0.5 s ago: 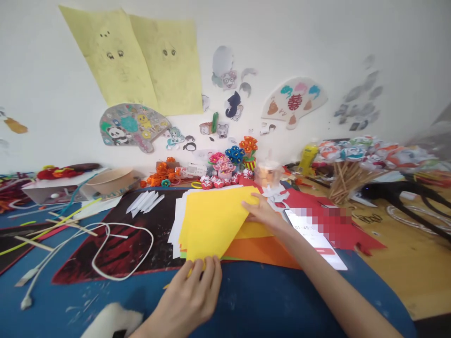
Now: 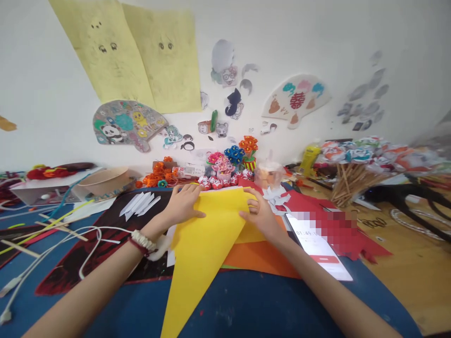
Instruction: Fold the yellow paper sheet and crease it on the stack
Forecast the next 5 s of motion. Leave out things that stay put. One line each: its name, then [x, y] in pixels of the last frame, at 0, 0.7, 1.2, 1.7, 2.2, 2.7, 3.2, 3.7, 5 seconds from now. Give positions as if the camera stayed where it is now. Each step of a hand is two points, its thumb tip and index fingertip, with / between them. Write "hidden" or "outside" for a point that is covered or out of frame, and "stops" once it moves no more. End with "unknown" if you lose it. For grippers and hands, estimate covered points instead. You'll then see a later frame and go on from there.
yellow paper sheet with a pointed end: [204, 239] [215, 255] [218, 253] [221, 251] [223, 251] [223, 252] [224, 251] stops
left hand: [205, 212]/[204, 193] [203, 251]/[216, 237] [214, 247]/[218, 235] [214, 258]/[217, 240] [213, 260]/[219, 245] [214, 258]/[220, 244] [214, 254]/[219, 238] [213, 255]/[218, 243] [209, 259]/[219, 247]
right hand: [241, 212]/[244, 191] [236, 243]/[233, 235] [228, 253]/[221, 231] [226, 254]/[226, 231] [229, 256]/[229, 234] [231, 258]/[229, 236] [231, 262]/[234, 236] [234, 261]/[236, 238] [246, 251]/[245, 236]

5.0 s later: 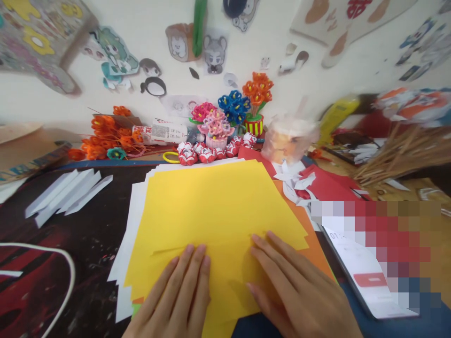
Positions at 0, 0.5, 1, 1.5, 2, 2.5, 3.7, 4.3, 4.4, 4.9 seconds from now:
yellow paper sheet with a pointed end: [225, 284] [226, 284] [226, 286] [218, 291] [217, 294] [221, 288] [209, 299] [202, 296] [205, 292] [196, 311]
right hand: [258, 282]/[254, 252] [259, 279]/[256, 250] [261, 275]/[259, 248] [267, 293]/[250, 253] [267, 288]/[251, 253] [261, 269]/[240, 241] [274, 266]/[258, 240] [271, 262]/[263, 236] [271, 260]/[262, 236] [273, 256]/[273, 250]

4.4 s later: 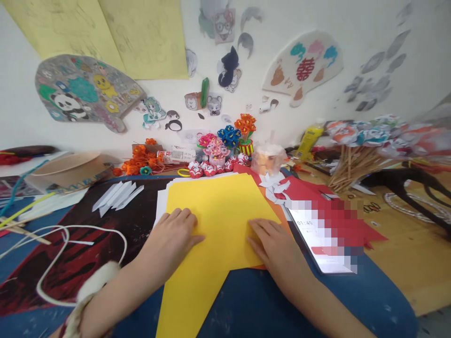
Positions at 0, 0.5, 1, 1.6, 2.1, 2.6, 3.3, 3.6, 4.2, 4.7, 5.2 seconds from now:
yellow paper sheet with a pointed end: [209, 253] [203, 257] [206, 206] [214, 213] [216, 213] [220, 214] [214, 217] [209, 218] [205, 219] stops
left hand: [194, 232]/[191, 231] [201, 229]/[201, 230] [172, 220]/[184, 220] [196, 238]/[202, 236] [205, 230]/[204, 233] [218, 231]/[206, 237] [198, 237]/[187, 242] [183, 240]/[169, 245] [177, 229]/[180, 234] [185, 238]/[195, 232] [186, 238]/[193, 233]
right hand: [252, 235]/[248, 222] [250, 228]/[252, 226] [260, 199]/[251, 202] [241, 225]/[236, 231] [253, 236]/[221, 226] [242, 234]/[219, 231] [245, 236]/[220, 231] [248, 237]/[221, 232] [215, 225]/[222, 231] [205, 239]/[213, 239] [213, 237]/[220, 237]

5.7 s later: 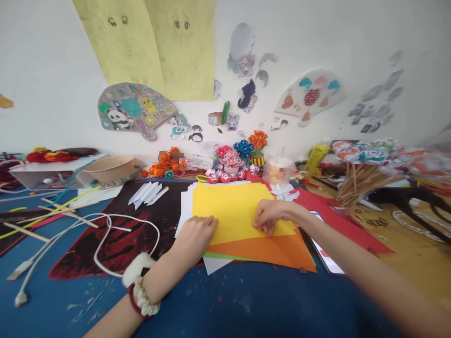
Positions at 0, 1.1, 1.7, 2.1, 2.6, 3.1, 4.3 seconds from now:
yellow paper sheet with a pointed end: [229, 216] [235, 211] [244, 210] [232, 218] [238, 215] [232, 210] [232, 211]
left hand: [207, 231]/[213, 227] [224, 228]/[222, 223] [239, 232]/[242, 201] [224, 255]/[239, 242] [230, 237]/[242, 224] [220, 231]/[230, 221] [225, 237]/[233, 230]
right hand: [252, 231]/[261, 232] [247, 220]/[252, 216] [252, 186]/[248, 190] [259, 215]/[260, 212] [251, 233]/[264, 246] [245, 214]/[252, 218] [241, 235]/[242, 227]

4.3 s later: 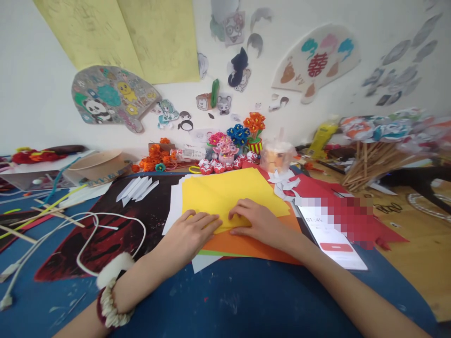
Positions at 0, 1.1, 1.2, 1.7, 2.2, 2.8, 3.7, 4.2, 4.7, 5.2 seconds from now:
yellow paper sheet with a pointed end: [222, 205] [223, 192] [222, 192] [223, 195] [221, 199] [228, 202] [229, 204] [226, 204] [221, 208] [219, 208]
left hand: [213, 233]/[222, 225] [212, 214]/[210, 222] [209, 215]/[207, 224] [201, 217]/[207, 221] [170, 217]/[176, 227] [228, 219]/[212, 226] [234, 224]/[221, 228] [215, 226]/[201, 230] [180, 225]/[167, 227] [210, 214]/[203, 222]
right hand: [231, 230]/[233, 222] [249, 205]/[242, 213] [251, 204]/[243, 213] [244, 209]/[244, 219] [240, 213]/[239, 221] [245, 230]/[237, 222] [255, 229]/[242, 219] [255, 229]/[244, 219] [253, 221]/[253, 230] [224, 229]/[233, 232]

